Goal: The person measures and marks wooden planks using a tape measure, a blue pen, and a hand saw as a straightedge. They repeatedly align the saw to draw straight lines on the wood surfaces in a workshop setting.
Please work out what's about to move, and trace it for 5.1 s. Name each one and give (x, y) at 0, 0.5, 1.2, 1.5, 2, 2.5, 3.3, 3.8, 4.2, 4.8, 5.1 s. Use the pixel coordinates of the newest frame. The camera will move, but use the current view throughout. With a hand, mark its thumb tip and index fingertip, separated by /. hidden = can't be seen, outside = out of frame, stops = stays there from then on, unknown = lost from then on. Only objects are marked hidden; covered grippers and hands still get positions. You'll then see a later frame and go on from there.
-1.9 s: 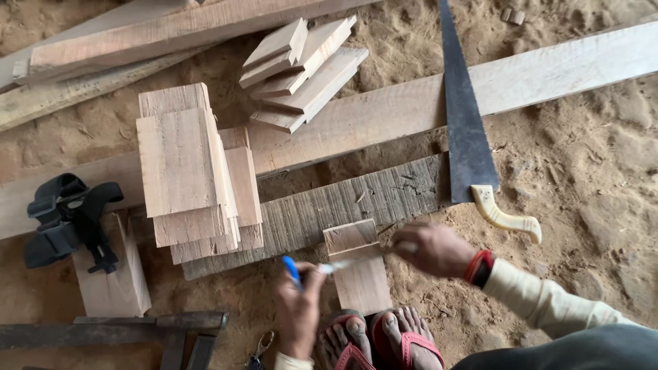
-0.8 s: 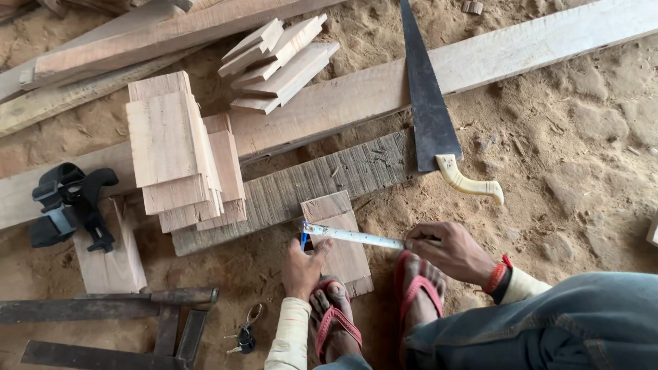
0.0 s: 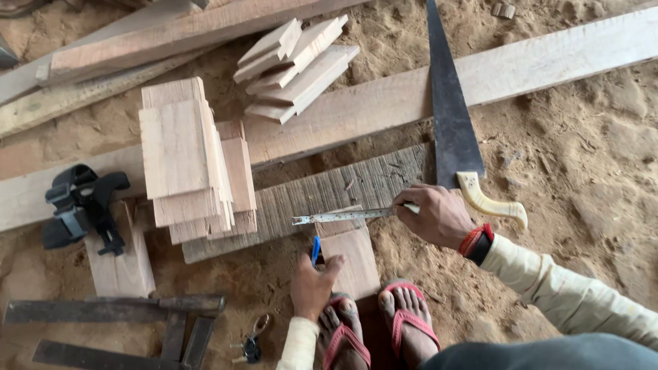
blue pen: (316, 249) (270, 262) (290, 248) (296, 259) (325, 248) (329, 241) stops
tape measure: (355, 215) (347, 235) (343, 229) (349, 232) (362, 229) (366, 228) stops
left hand: (346, 254)/(320, 261) (290, 251)/(284, 245) (289, 242)/(299, 232) (314, 245)/(314, 249) (349, 230)/(347, 226) (351, 228)/(353, 222) stops
right hand: (399, 208)/(399, 204) (385, 220)/(383, 219) (379, 225)/(377, 224) stops

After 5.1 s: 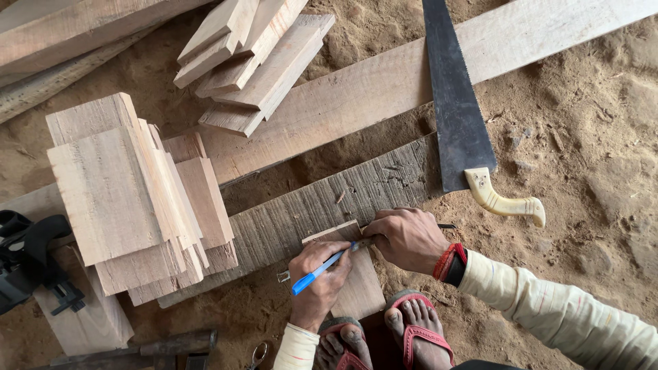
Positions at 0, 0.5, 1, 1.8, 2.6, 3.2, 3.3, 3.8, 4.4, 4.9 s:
blue pen: (323, 268) (324, 267) (324, 266) (301, 266) (304, 267) (317, 272) (320, 269) (320, 265) (319, 268) (318, 270)
tape measure: (365, 243) (361, 243) (361, 243) (351, 242) (348, 234) (356, 234) stops
left hand: (347, 251)/(345, 241) (344, 251)/(343, 244) (345, 252)/(343, 244) (327, 245)/(328, 239) (326, 242)/(327, 231) (341, 246)/(341, 241) stops
right hand: (377, 238)/(369, 235) (374, 238)/(364, 232) (378, 239)/(366, 233) (372, 236)/(365, 228) (368, 230)/(363, 221) (370, 233)/(363, 223) stops

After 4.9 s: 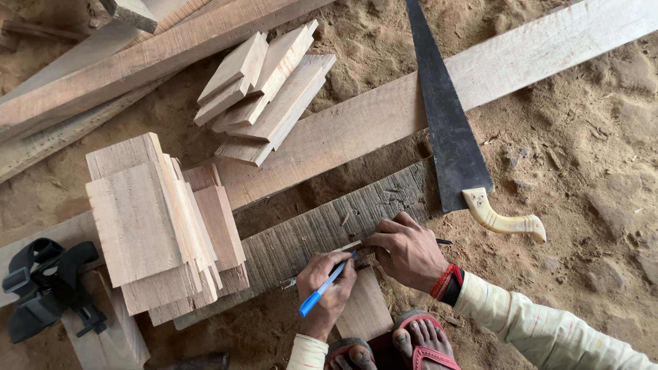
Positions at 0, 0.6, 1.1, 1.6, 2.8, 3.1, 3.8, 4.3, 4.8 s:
blue pen: (326, 285) (295, 286) (284, 304) (288, 311) (296, 314) (295, 311) (293, 307) (263, 304) (225, 297)
tape measure: (363, 252) (353, 257) (348, 270) (350, 268) (351, 266) (351, 266) (351, 266) (346, 268) (346, 268)
left hand: (351, 260)/(347, 253) (319, 261)/(319, 255) (302, 276)/(299, 267) (305, 281)/(303, 272) (318, 287)/(316, 282) (318, 285)/(315, 278) (316, 284)/(314, 277) (287, 280)/(292, 271) (178, 311)/(219, 238)

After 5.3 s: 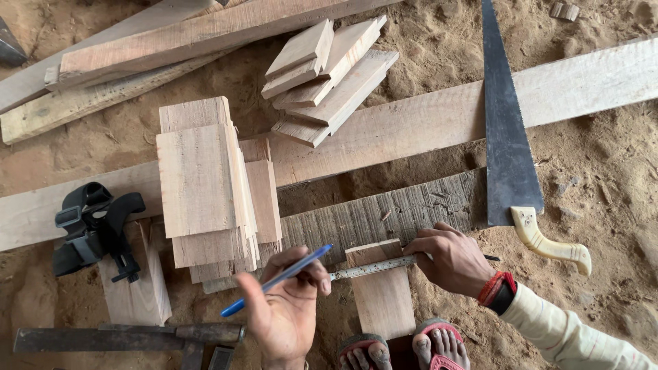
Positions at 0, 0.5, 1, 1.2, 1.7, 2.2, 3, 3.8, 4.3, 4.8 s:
blue pen: (277, 280) (300, 280) (316, 281) (315, 279) (317, 279) (317, 284) (319, 282) (319, 283) (319, 285) (299, 301)
tape measure: (374, 267) (374, 257) (377, 255) (377, 255) (379, 255) (382, 255) (383, 254) (382, 255) (383, 254) (383, 288)
left hand: (235, 276)/(299, 252) (318, 264)/(326, 250) (334, 263)/(340, 249) (331, 261)/(337, 247) (336, 260)/(340, 248) (346, 264)/(344, 261) (347, 264)/(344, 259) (346, 262)/(344, 258) (347, 264)/(343, 259) (317, 271)/(314, 262)
right hand: (414, 255)/(410, 251) (415, 247)/(409, 244) (415, 248)/(408, 243) (416, 248)/(408, 243) (418, 246)/(408, 243) (418, 244)/(407, 242) (418, 245)/(408, 244) (418, 245)/(408, 244) (418, 246)/(408, 243) (419, 270)/(409, 251)

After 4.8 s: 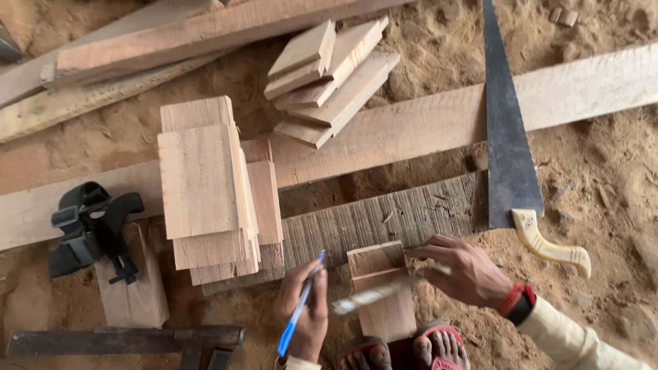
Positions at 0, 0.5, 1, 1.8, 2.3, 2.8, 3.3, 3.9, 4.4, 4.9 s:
blue pen: (301, 303) (288, 301) (294, 314) (320, 333) (327, 337) (328, 339) (325, 336) (347, 331) (374, 311) (382, 302)
tape measure: (386, 291) (460, 289) stops
hand saw with cream handle: (509, 154) (509, 154) (510, 151) (414, 176) stops
left hand: (318, 273)/(316, 264) (296, 298)/(301, 264) (303, 303)/(305, 278) (324, 319)/(326, 302) (335, 319)/(333, 300) (345, 323)/(344, 297) (338, 315)/(335, 293) (355, 324)/(351, 297) (388, 306)/(379, 267) (394, 290)/(385, 258)
right hand: (420, 272)/(410, 254) (463, 255)/(464, 252) (495, 212)/(541, 163) (429, 238)/(425, 212) (423, 235)/(424, 208) stops

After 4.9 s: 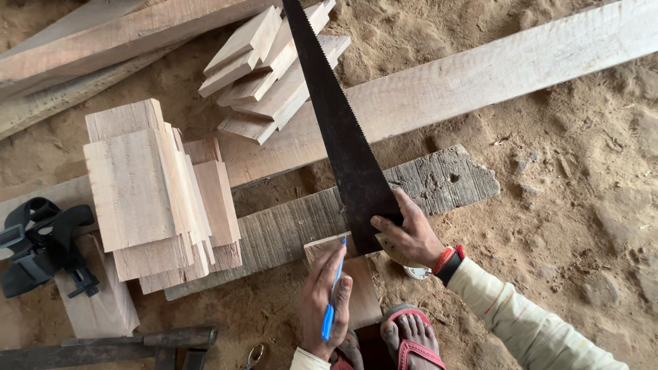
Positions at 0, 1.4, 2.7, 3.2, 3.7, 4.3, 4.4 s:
blue pen: (335, 290) (345, 283) (312, 329) (305, 334) (303, 336) (300, 326) (297, 318)
hand saw with cream handle: (354, 162) (352, 160) (341, 170) (327, 173) (320, 176) stops
left hand: (343, 277)/(340, 246) (360, 271)/(345, 243) (316, 311)/(321, 295) (307, 313)/(313, 299) (307, 313)/(311, 300) (307, 306)/(299, 284) (307, 300)/(296, 276)
right hand: (371, 218)/(371, 193) (370, 220)/(371, 195) (347, 237)/(354, 205) (334, 240)/(346, 214) (331, 239)/(340, 209) stops

